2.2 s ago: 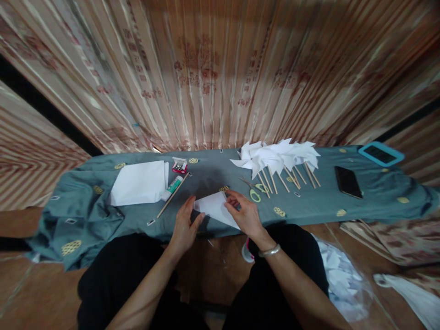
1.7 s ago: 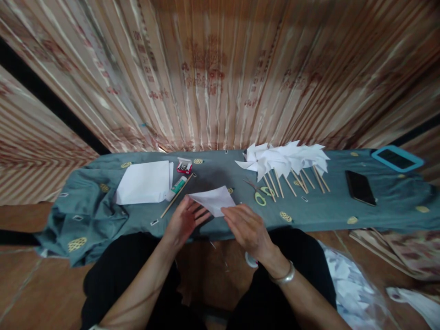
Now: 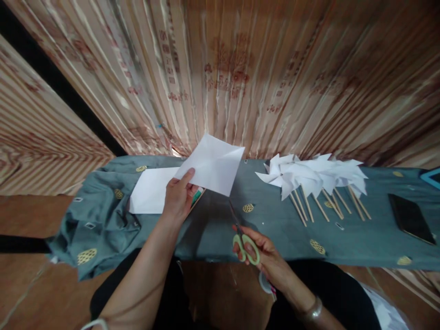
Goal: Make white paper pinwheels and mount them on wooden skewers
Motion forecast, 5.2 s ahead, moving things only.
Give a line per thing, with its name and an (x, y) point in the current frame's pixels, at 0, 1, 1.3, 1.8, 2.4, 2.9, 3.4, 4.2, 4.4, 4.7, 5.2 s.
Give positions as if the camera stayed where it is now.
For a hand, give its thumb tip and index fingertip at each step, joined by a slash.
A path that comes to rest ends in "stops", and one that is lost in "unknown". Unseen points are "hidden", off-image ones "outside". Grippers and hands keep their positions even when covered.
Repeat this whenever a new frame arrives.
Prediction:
white paper square: (212, 165) (227, 173) (228, 175) (227, 173) (228, 173) (227, 174) (233, 179) (236, 183) (238, 184) (238, 184) (240, 187)
green-handled scissors: (241, 235) (246, 225) (245, 227) (244, 228) (244, 227) (244, 227) (246, 225) stops
left hand: (196, 169)/(194, 167) (212, 178)/(206, 175) (212, 179)/(207, 175) (212, 178)/(207, 175) (213, 179)/(208, 176) (212, 180)/(208, 176) (219, 183)/(213, 179) (220, 185)/(215, 182) (222, 187)/(217, 183) stops
right hand: (248, 242)/(236, 228) (247, 238)/(234, 221) (245, 240)/(233, 221) (245, 242)/(233, 224) (243, 242)/(234, 223) (240, 240)/(234, 224) (242, 238)/(236, 220) (243, 236)/(240, 223) stops

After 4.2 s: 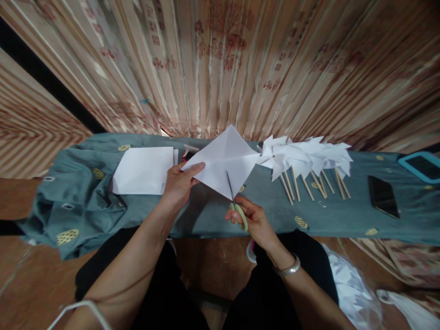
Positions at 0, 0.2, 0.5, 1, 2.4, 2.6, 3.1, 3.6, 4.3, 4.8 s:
white paper square: (225, 161) (228, 163) (228, 163) (229, 166) (232, 192) (234, 198) (250, 174) (231, 181) (208, 156) (205, 155)
green-handled scissors: (234, 203) (236, 202) (235, 202) (236, 202) (277, 185) (271, 190) (277, 179) (261, 184) (242, 197) (233, 210)
left hand: (208, 163)/(203, 161) (210, 165)/(205, 162) (211, 167)/(206, 164) (212, 168)/(206, 166) (220, 184)/(216, 182) (224, 189)/(222, 188) (237, 199)/(228, 172) (233, 192)/(229, 188) (196, 162)/(195, 159) (195, 160)/(193, 155)
right hand: (231, 213)/(229, 202) (232, 212)/(228, 204) (232, 212)/(229, 205) (232, 210)/(230, 206) (261, 199)/(268, 180) (255, 203)/(259, 185) (260, 184)/(268, 178) (245, 190)/(251, 180) (232, 206)/(233, 193) (224, 220)/(224, 210)

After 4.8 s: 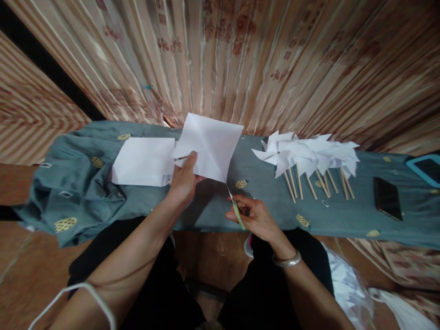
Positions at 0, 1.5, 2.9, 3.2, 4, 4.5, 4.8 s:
white paper square: (208, 148) (212, 150) (217, 154) (217, 155) (219, 158) stops
left hand: (197, 152)/(196, 146) (198, 155)/(198, 151) (202, 159)/(204, 157) (202, 159)/(204, 156) (206, 162)/(207, 160) (209, 164)/(210, 163) (210, 164)/(212, 164)
right hand: (225, 215)/(225, 205) (225, 214)/(225, 204) (225, 214)/(226, 205) (225, 215)/(227, 206) (226, 213)/(227, 205) (225, 213)/(230, 211) (225, 213)/(238, 214)

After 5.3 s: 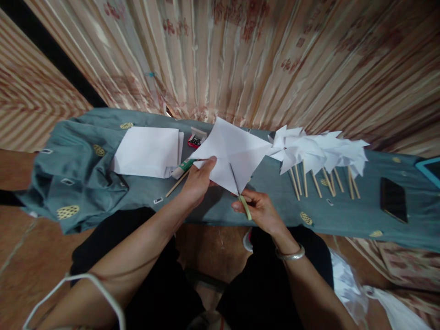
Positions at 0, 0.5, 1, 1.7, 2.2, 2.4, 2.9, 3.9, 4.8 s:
white paper square: (229, 154) (230, 155) (230, 155) (230, 155) (215, 144) (223, 153) (245, 186) (239, 161) (212, 137)
green-handled scissors: (241, 194) (242, 195) (242, 195) (242, 195) (245, 206) (275, 195) (285, 176) (277, 174) (242, 199)
left hand: (217, 157)/(218, 158) (218, 160)/(219, 158) (218, 159)/(220, 159) (218, 159)/(219, 160) (202, 146)/(200, 143) (210, 152)/(209, 152) (231, 176)/(227, 179) (232, 171)/(236, 168) (200, 145)/(206, 140)
right hand: (229, 207)/(238, 208) (231, 205)/(234, 204) (232, 205)/(235, 207) (230, 205)/(234, 206) (244, 224)/(239, 215) (275, 203)/(257, 193) (272, 184)/(271, 175) (261, 173)/(264, 171) (239, 209)/(229, 203)

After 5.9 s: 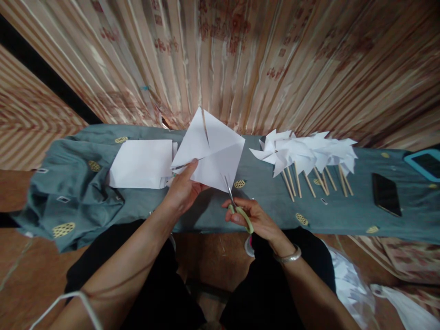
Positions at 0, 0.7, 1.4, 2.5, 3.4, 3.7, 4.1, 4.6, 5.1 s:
white paper square: (210, 153) (209, 153) (209, 153) (214, 156) (220, 162) (219, 161) (218, 161) (219, 163) (222, 165)
left hand: (197, 160)/(204, 159) (197, 159)/(204, 156) (197, 159)/(204, 157) (202, 161)/(207, 162) (208, 168)/(214, 168) (206, 168)/(213, 167) (208, 166)/(213, 166) (209, 169)/(213, 165) (209, 171)/(214, 170)

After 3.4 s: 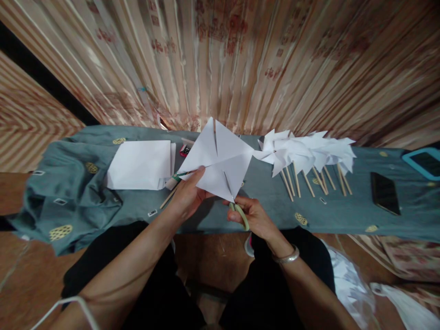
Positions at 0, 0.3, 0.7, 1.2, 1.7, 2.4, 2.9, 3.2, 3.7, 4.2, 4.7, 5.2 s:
white paper square: (218, 162) (218, 162) (216, 161) (218, 163) (220, 165) (220, 165) (219, 165) (219, 165) (207, 156) (222, 180) (228, 189) (226, 177)
green-handled scissors: (234, 203) (235, 203) (234, 202) (235, 202) (235, 202) (235, 202) (235, 203) (234, 203) (238, 208) (276, 184) (267, 184) (261, 180)
left hand: (206, 168)/(212, 169) (205, 169)/(212, 168) (206, 167)/(211, 166) (207, 169)/(211, 166) (208, 172)/(213, 171) (208, 171)/(211, 170) (207, 170)/(211, 171) (208, 170)/(211, 171) (196, 162)/(201, 160) (209, 177)/(208, 176) (210, 174)/(216, 179) (233, 186)/(229, 180)
right hand: (226, 217)/(225, 211) (225, 217)/(225, 209) (224, 217)/(225, 208) (226, 216)/(224, 211) (226, 214)/(227, 209) (225, 215)/(229, 212) (225, 214)/(228, 211) (223, 213)/(227, 210) (232, 222)/(229, 215) (261, 190)/(263, 181) (251, 194)/(255, 186) (244, 184)/(250, 178)

